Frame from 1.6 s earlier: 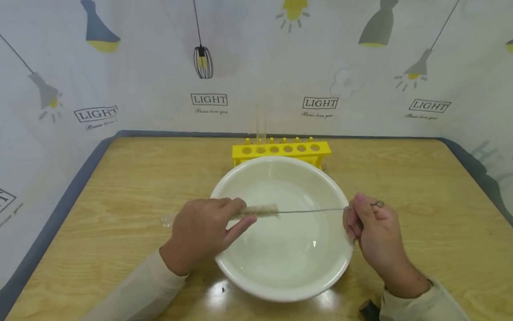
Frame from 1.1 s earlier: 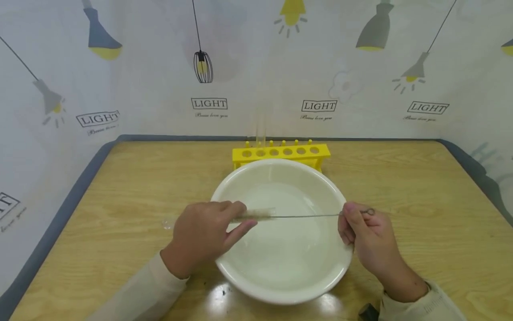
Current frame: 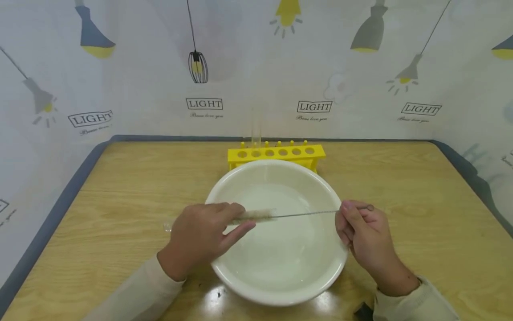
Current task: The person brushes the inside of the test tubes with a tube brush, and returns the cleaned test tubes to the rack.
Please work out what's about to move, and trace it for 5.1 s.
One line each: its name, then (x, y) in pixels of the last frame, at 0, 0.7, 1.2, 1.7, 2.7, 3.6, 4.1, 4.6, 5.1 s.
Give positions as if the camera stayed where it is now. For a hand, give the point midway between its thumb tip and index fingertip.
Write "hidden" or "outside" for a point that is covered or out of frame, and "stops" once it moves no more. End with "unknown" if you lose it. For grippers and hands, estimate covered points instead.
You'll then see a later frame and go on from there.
wire-handled tube brush: (298, 214) (300, 213) (301, 212) (303, 210) (307, 209) (314, 208) (314, 208) (308, 210) (307, 210)
right hand: (340, 212) (342, 210) (343, 209) (345, 209) (351, 205) (358, 203) (357, 204) (351, 203) (350, 203)

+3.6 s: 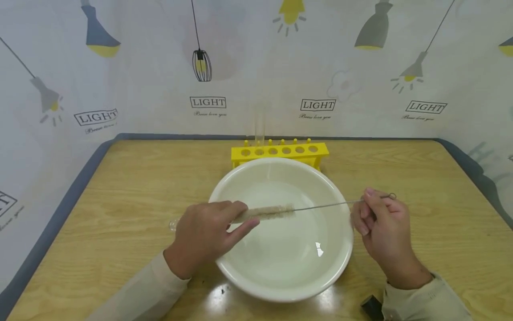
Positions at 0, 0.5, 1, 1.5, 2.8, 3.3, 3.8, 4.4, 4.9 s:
clear glass test tube: (223, 218) (223, 219) (221, 219) (221, 219) (221, 219) (221, 219) (215, 215) (213, 213) (211, 212)
wire-handled tube brush: (317, 206) (317, 206) (311, 208) (311, 208) (319, 202) (327, 203) stops
left hand: (250, 217) (250, 216) (249, 216) (249, 216) (250, 216) (251, 215) (246, 212) (241, 210) (239, 209)
right hand: (362, 201) (361, 202) (354, 202) (354, 201) (366, 197) (377, 195) stops

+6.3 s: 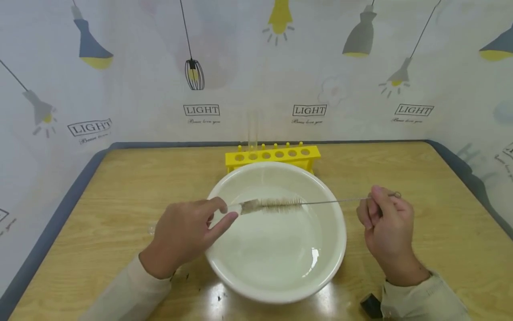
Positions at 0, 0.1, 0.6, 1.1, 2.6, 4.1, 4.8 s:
wire-handled tube brush: (321, 202) (321, 202) (319, 203) (315, 203) (310, 203) (307, 203) (306, 204)
right hand: (371, 200) (372, 199) (370, 198) (363, 199) (353, 200) (346, 202) (344, 202)

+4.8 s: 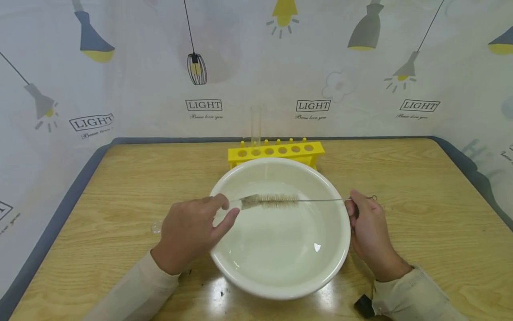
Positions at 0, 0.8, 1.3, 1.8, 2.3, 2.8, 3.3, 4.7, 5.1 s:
wire-handled tube brush: (309, 201) (309, 200) (309, 200) (321, 195) (330, 186) (327, 189) (327, 190) (330, 195) (331, 196)

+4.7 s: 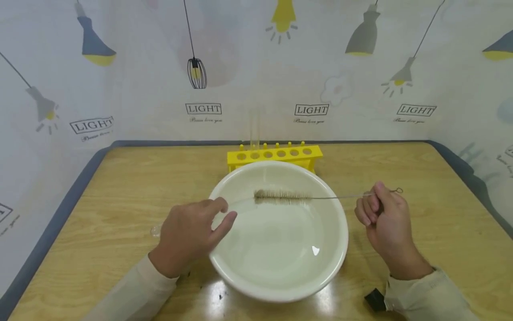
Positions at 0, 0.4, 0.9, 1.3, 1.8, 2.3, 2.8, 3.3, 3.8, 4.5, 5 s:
clear glass test tube: (204, 217) (205, 215) (206, 216) (205, 216) (205, 216) (206, 217) (207, 216) (207, 216) (207, 217) (208, 221) (211, 228)
wire-handled tube brush: (328, 198) (329, 199) (329, 198) (329, 198) (330, 202) (331, 199) (331, 200) (330, 200) (319, 204) (310, 212) (306, 219)
left hand: (230, 211) (231, 211) (232, 212) (232, 212) (233, 214) (235, 215) (235, 215) (234, 214) (234, 213) (238, 218) (241, 225)
right hand: (375, 193) (375, 193) (374, 193) (374, 192) (374, 193) (376, 192) (376, 191) (376, 192) (363, 199) (353, 205) (345, 213)

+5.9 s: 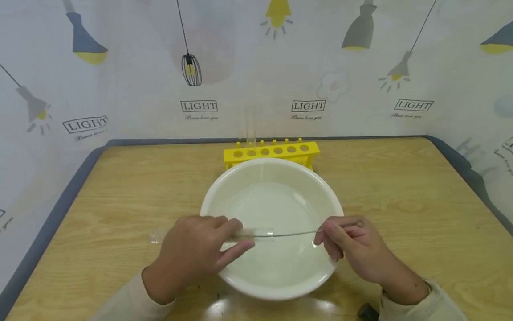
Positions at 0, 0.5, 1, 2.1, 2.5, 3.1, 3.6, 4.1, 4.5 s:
clear glass test tube: (212, 235) (217, 239) (224, 236) (215, 229) (208, 226) (201, 220) (196, 215) stops
wire-handled tube brush: (281, 235) (275, 239) (278, 235) (291, 224) (298, 219) (306, 212) (317, 204) (323, 203) (344, 198)
left hand: (244, 235) (249, 238) (250, 237) (238, 230) (234, 226) (227, 222) (223, 214) stops
right hand: (320, 231) (318, 232) (326, 228) (337, 219) (345, 215) (356, 209) (369, 200) (379, 198) (398, 192)

